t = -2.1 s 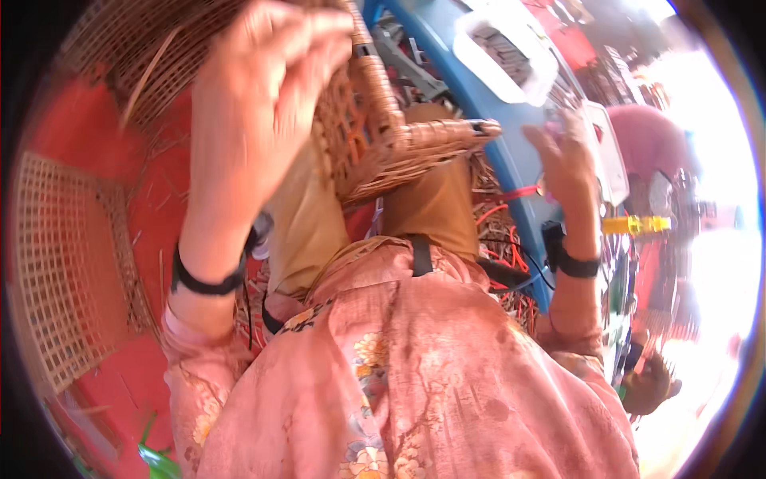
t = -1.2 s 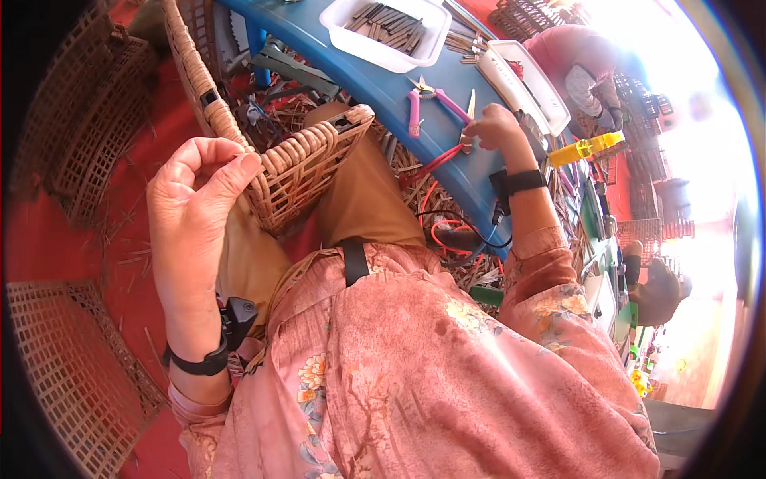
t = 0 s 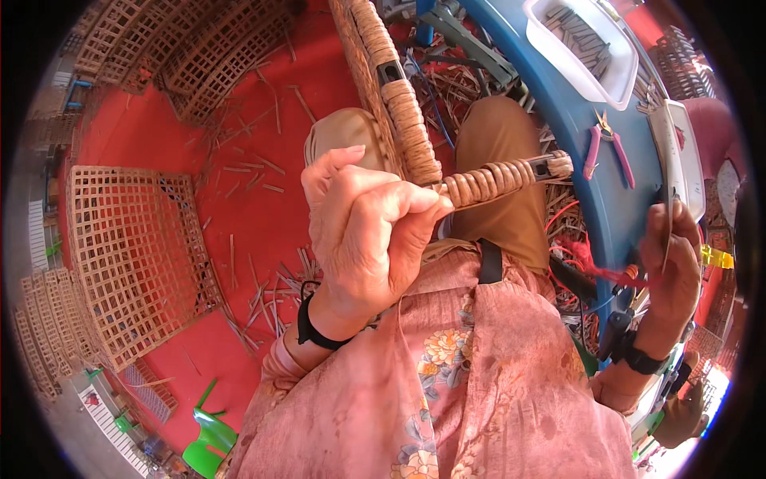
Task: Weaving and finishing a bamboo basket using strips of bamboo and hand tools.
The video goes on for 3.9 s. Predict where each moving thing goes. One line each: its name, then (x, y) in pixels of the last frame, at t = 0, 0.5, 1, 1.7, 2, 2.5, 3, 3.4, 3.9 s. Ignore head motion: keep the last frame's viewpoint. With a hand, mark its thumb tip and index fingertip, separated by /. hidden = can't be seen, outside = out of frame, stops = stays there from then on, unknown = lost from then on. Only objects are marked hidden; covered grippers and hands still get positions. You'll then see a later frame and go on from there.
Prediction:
woven wicker basket: (405, 120) (403, 116) (404, 119) (398, 115) (389, 120) (398, 117) stops
pointed metal weaving tool with red cord: (668, 204) (555, 223) (584, 196) (581, 219) (528, 248) (566, 236) (577, 226) (534, 246) (570, 230)
left hand: (448, 200)/(421, 199) (462, 209)/(439, 201) (463, 213)/(440, 198) (454, 212)/(432, 202) (447, 206)/(425, 195) (458, 205)/(439, 194) (457, 204)/(435, 194) (450, 204)/(431, 196) (461, 203)/(439, 195)
right hand: (675, 230)/(668, 194) (615, 300)/(574, 180) (651, 239)/(633, 195) (635, 261)/(630, 219) (580, 284)/(566, 252) (618, 290)/(616, 247) (623, 268)/(620, 229) (579, 297)/(578, 257) (620, 284)/(622, 241)

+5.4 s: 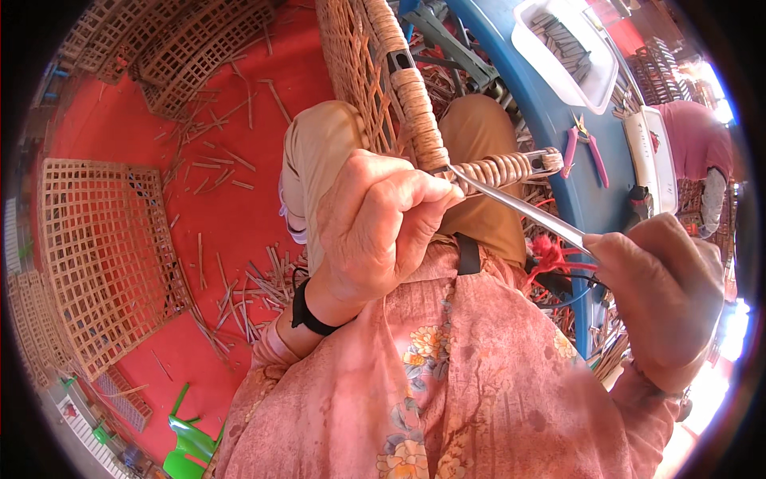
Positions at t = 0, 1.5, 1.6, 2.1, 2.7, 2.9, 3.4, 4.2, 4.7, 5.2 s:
pointed metal weaving tool with red cord: (559, 228) (536, 238) (537, 236) (563, 208) (541, 234) (519, 224) (560, 221) (537, 233) (541, 233) (510, 235)
left hand: (455, 194)/(435, 184) (443, 185)/(423, 185) (443, 185)/(424, 184) (448, 188)/(428, 187) (445, 188)/(426, 185) (448, 186)/(430, 182) (450, 187)/(430, 186) (444, 188)/(426, 185) (442, 189)/(420, 183) (442, 190)/(414, 185)
right hand: (603, 263)/(600, 235) (576, 283)/(575, 250) (579, 281)/(577, 250) (611, 241)/(610, 217) (587, 280)/(588, 249) (556, 274)/(554, 237) (603, 261)/(605, 229) (586, 284)/(579, 255) (586, 283)/(582, 252) (557, 283)/(550, 251)

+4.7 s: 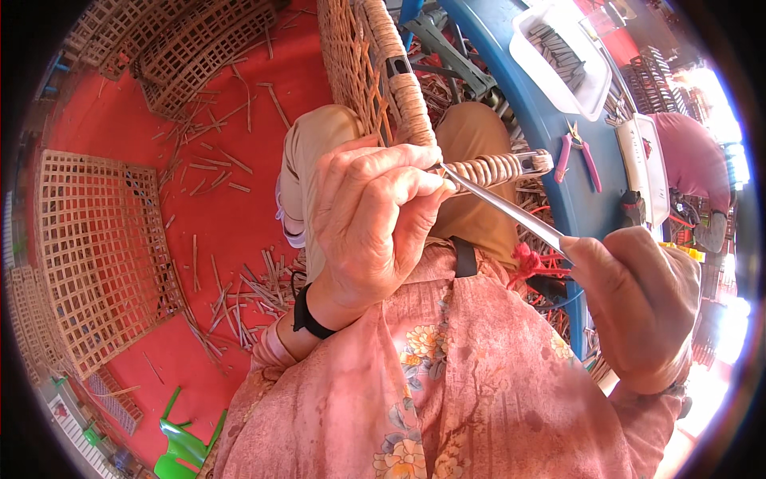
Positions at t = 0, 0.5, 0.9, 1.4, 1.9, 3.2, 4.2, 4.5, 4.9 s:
woven wicker basket: (399, 102) (398, 102) (391, 102) (389, 105) (398, 119) (424, 140) (421, 137) (416, 139) (432, 150)
pointed metal weaving tool with red cord: (539, 228) (510, 231) (505, 220) (512, 210) (516, 201) (555, 193) (590, 223) (593, 206) (574, 208)
left hand: (446, 186)/(426, 180) (445, 187)/(420, 182) (435, 186)/(414, 180) (431, 173)/(416, 174) (407, 158)/(389, 153) (429, 144)/(416, 132) (448, 149)/(394, 111) (419, 122)/(369, 74) (436, 136)/(408, 97)
right hand: (583, 275)/(578, 244) (554, 277)/(548, 244) (545, 255)/(538, 232) (549, 254)/(548, 225) (554, 243)/(551, 219) (589, 208)/(582, 182) (609, 256)/(618, 231) (606, 238)/(609, 214) (581, 238)/(576, 219)

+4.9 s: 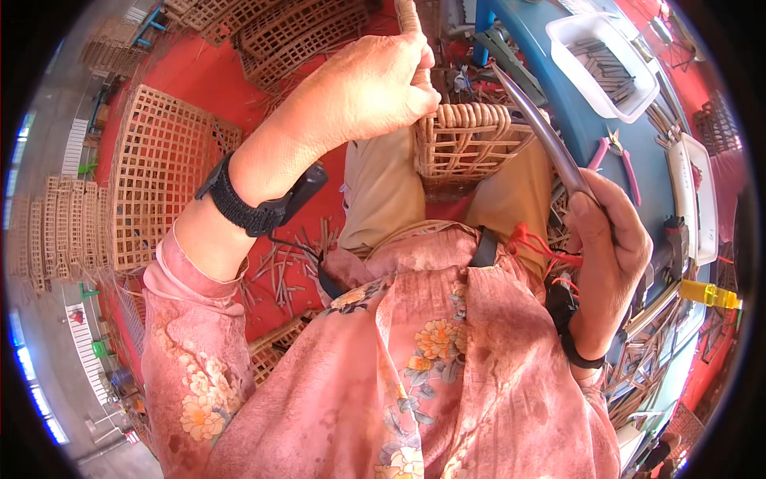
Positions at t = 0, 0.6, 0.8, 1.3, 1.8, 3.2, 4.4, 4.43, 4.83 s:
woven wicker basket: (437, 105) (432, 102) (428, 102) (433, 91) (424, 81) (419, 69) (408, 23) (407, 24) (409, 16)
pointed metal weaving tool with red cord: (565, 162) (603, 161) (651, 174) (660, 224) (661, 212) (642, 218) stops
left hand: (435, 92)/(421, 67) (438, 124)/(416, 75) (443, 150)/(401, 86) (461, 159)/(438, 131) (461, 148)/(422, 94) (447, 147)/(413, 79) (452, 146)/(417, 108) (451, 146)/(419, 110) (451, 135)/(418, 96)
right hand: (577, 198)/(575, 180) (614, 196)/(605, 173) (649, 201)/(641, 181) (658, 234)/(658, 221) (661, 219)/(660, 215) (442, 138)/(439, 46) (438, 139)/(421, 78) stops

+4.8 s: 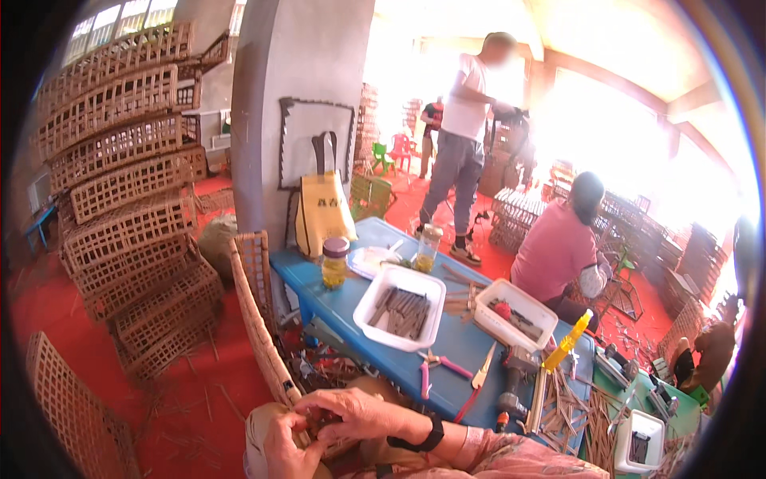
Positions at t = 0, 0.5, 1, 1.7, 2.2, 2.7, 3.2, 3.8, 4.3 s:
woven wicker basket: (275, 365) (279, 373) (279, 371) (284, 372) (280, 370) (286, 371) (281, 364) (282, 369) (308, 400)
left hand: (330, 433)/(301, 419) (337, 439)/(299, 425) (331, 441)/(302, 430) (324, 437)/(296, 422) (325, 446)/(298, 430) (324, 443)/(308, 433) (314, 436)/(302, 428) (316, 431)/(306, 426) (329, 432)/(314, 427)
right hand: (326, 437)/(299, 406) (325, 437)/(304, 405) (325, 435)/(307, 406) (319, 436)/(310, 404) (318, 436)/(308, 404) (322, 440)/(316, 405) (313, 430)/(307, 394) (306, 427)/(304, 390) (361, 417)/(364, 371)

